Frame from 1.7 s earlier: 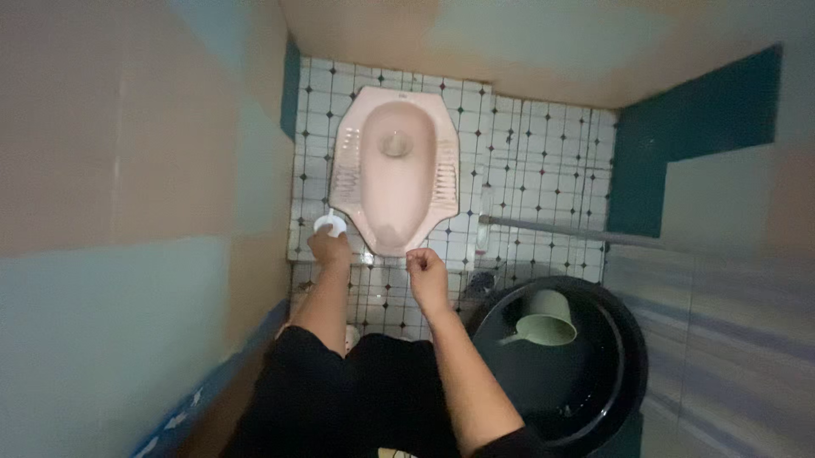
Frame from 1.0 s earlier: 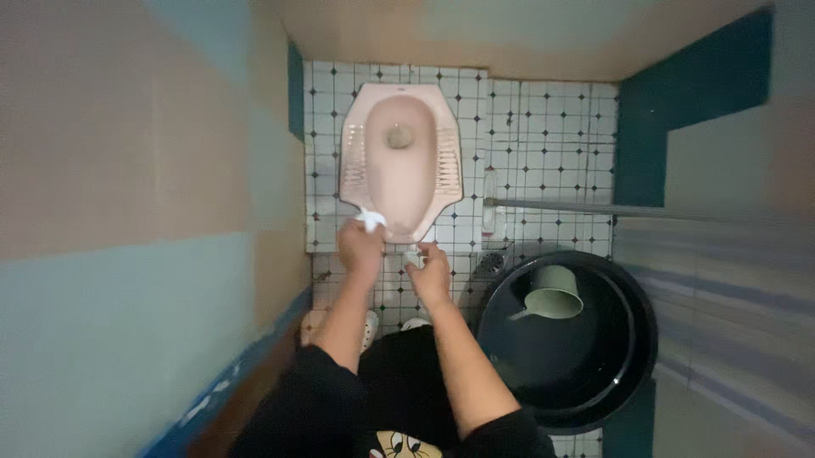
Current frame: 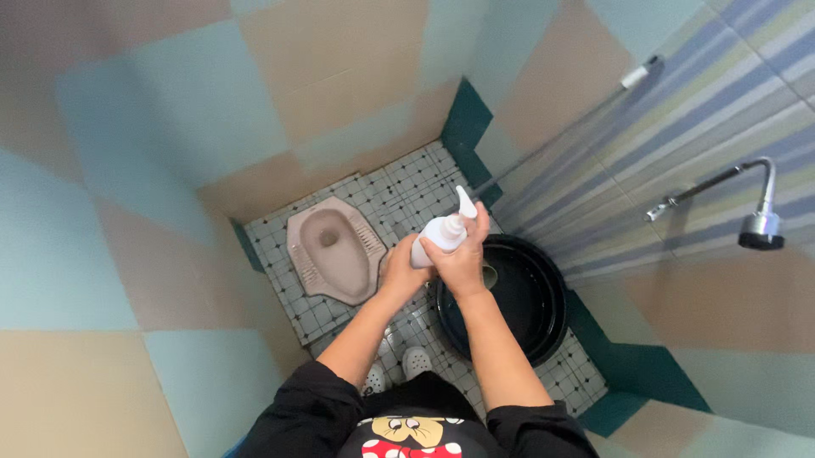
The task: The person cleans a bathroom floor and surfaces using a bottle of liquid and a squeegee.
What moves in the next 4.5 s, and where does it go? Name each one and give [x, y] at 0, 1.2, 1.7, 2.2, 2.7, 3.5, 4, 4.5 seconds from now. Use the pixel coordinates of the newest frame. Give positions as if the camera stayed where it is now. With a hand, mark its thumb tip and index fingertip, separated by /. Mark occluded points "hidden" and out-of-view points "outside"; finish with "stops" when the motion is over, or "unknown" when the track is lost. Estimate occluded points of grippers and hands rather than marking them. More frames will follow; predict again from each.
white pump bottle: [439, 238] [510, 178] [507, 179] [497, 195] [450, 203] [453, 189] [487, 164] [493, 139]
left hand: [437, 271]/[417, 236] [520, 202]/[501, 184] [517, 202]/[496, 183] [506, 218]/[489, 200] [453, 241]/[444, 217] [464, 212]/[456, 199] [496, 185]/[482, 173] [502, 160]/[490, 147]
right hand: [423, 245]/[481, 205] [503, 162]/[536, 133] [504, 165]/[545, 129] [495, 182]/[537, 141] [445, 210]/[473, 158] [449, 190]/[469, 152] [479, 160]/[505, 126] [485, 131]/[514, 99]

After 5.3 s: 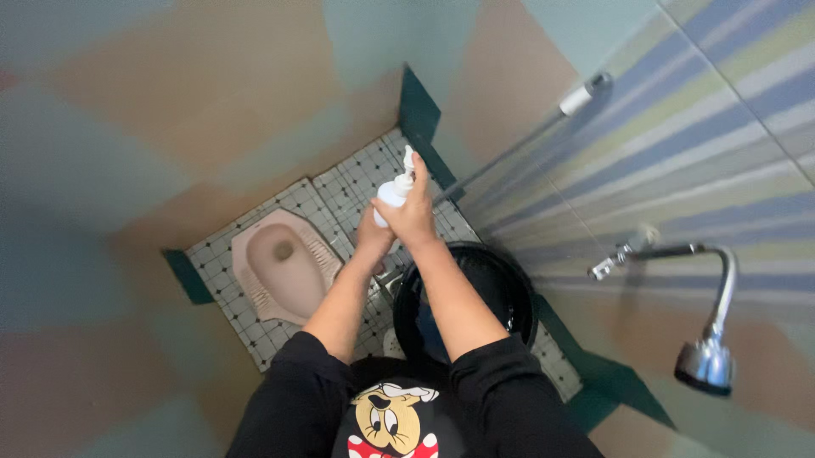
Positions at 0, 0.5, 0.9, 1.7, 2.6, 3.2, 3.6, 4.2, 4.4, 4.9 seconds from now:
white pump bottle: [391, 200] [447, 267] [502, 355] outside outside [252, 381] [162, 374] [120, 351] [155, 327] [390, 322]
left hand: [404, 219]/[389, 204] [456, 293]/[448, 267] [491, 375]/[496, 343] outside outside/[461, 445] [280, 376]/[277, 363] [208, 360]/[196, 354] [157, 341]/[159, 338] [205, 315]/[183, 305] [393, 352]/[385, 303]
right hand: [374, 203]/[417, 155] [434, 263]/[481, 240] [497, 344]/[565, 364] outside outside [237, 410]/[228, 369] [146, 403]/[107, 360] [108, 376]/[75, 336] [131, 358]/[114, 298] [373, 349]/[405, 302]

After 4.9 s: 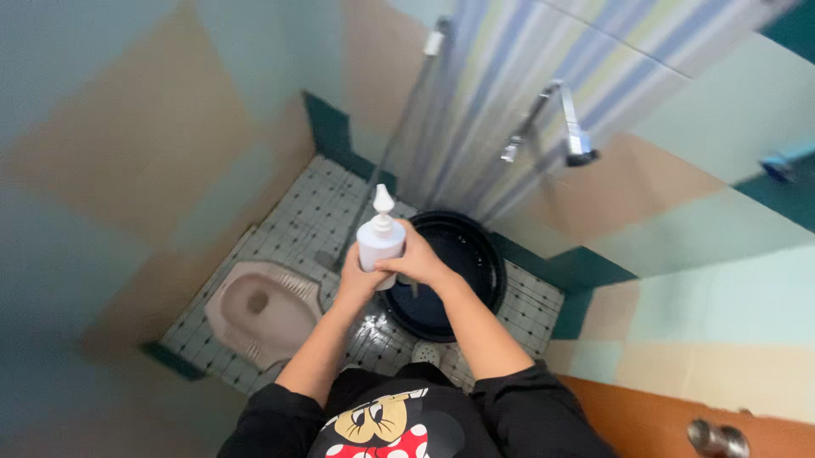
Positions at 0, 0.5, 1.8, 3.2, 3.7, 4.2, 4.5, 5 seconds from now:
white pump bottle: [381, 246] [539, 245] [303, 221] [323, 305] [322, 316] [264, 348] [244, 345] [249, 338]
long gray-handled floor squeegee brush: [385, 155] [385, 155] [385, 155] [428, 271] [436, 290] [355, 238] [374, 250] [391, 264]
left hand: [393, 267]/[371, 238] [533, 272]/[525, 236] [328, 224]/[290, 214] [352, 301]/[309, 304] [350, 311]/[308, 312] [293, 339]/[253, 347] [273, 336]/[229, 347] [279, 329]/[236, 337]
right hand: [377, 267]/[385, 223] [538, 247]/[560, 222] [436, 88]/[429, 101] [491, 310]/[479, 309] [512, 348]/[500, 319] [414, 272]/[412, 266] [455, 292]/[452, 283] [475, 302]/[466, 288]

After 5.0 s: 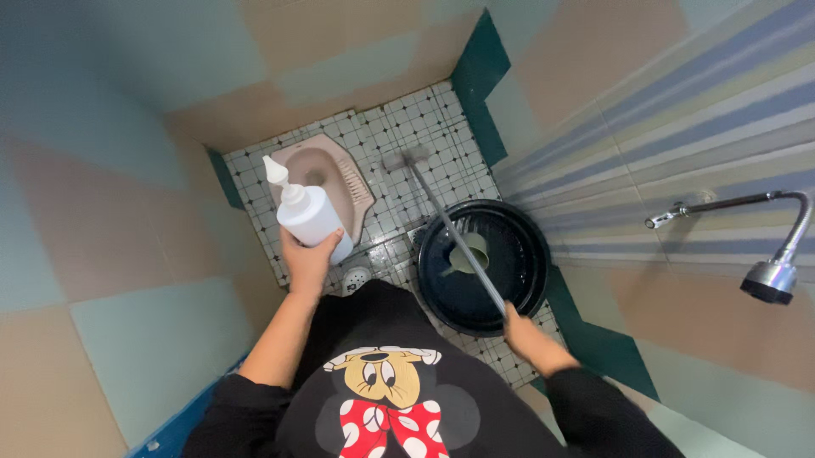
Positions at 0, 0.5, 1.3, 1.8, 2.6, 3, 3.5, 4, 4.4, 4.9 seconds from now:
white pump bottle: [312, 220] [323, 222] [340, 229] [354, 225] [356, 226] [348, 228] [330, 260] [314, 271] [297, 285] [283, 285]
long gray-handled floor squeegee brush: [453, 232] [447, 226] [431, 183] [473, 271] [476, 242] [478, 204] [462, 216] [433, 198] [402, 230] [378, 221]
left hand: [341, 230]/[302, 210] [353, 236]/[313, 211] [369, 246]/[332, 221] [385, 245]/[351, 214] [384, 247]/[355, 213] [379, 245]/[349, 217] [355, 272]/[319, 251] [332, 279]/[290, 268] [305, 286]/[284, 278] [293, 285]/[272, 285]
right hand: [509, 323]/[508, 304] [504, 317]/[504, 297] [460, 256]/[467, 238] [525, 384]/[527, 361] [513, 341]/[516, 320] [507, 280]/[507, 277] [496, 304]/[496, 293] [469, 284]/[470, 270] [400, 301]/[401, 306] [358, 286]/[359, 289]

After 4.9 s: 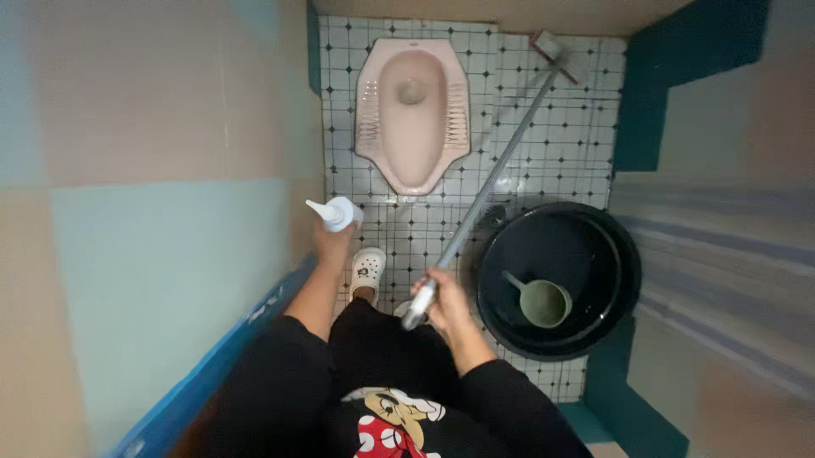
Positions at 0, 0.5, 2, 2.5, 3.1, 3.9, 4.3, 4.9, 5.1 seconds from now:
white pump bottle: [340, 215] [342, 192] stops
long gray-handled floor squeegee brush: [486, 191] [458, 192] [587, 152] [663, 199] [641, 281] [637, 283] [683, 288] [630, 334] [657, 269]
left hand: [355, 223]/[330, 212] [353, 197]/[340, 191] outside/[643, 423] outside outside [556, 325]/[568, 299] [551, 329]/[562, 305] [536, 267]/[549, 255] [543, 261]/[555, 249]
right hand: [438, 266]/[436, 270] [396, 287]/[394, 288] [546, 167]/[540, 169] [654, 256]/[660, 237] [640, 377]/[644, 336] [636, 391]/[638, 364] [672, 397]/[671, 365] outside/[651, 436] [669, 390]/[667, 361]

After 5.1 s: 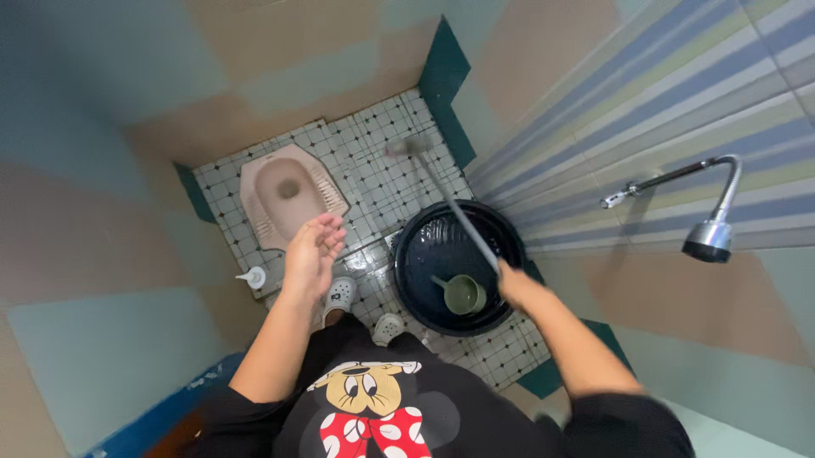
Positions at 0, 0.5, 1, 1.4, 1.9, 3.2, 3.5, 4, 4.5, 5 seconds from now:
long gray-handled floor squeegee brush: [453, 206] [433, 219] [387, 182] [433, 262] [398, 167] [452, 254] [431, 174] [463, 252] [439, 170] [461, 229]
left hand: [319, 225]/[329, 217] [298, 219]/[307, 208] [287, 224]/[295, 213] [266, 222]/[273, 212] [289, 214]/[296, 204] [301, 206]/[305, 193] [308, 212]/[314, 202] [303, 208]/[308, 197] [324, 213]/[331, 203] [301, 212]/[305, 202]
right hand: [503, 275]/[499, 260] [485, 302]/[478, 277] [429, 251]/[427, 237] [498, 359]/[488, 326] [438, 241]/[439, 221] [499, 354]/[496, 320] [457, 244]/[458, 229] [504, 335]/[502, 311] [466, 240]/[468, 222] [512, 309]/[504, 289]

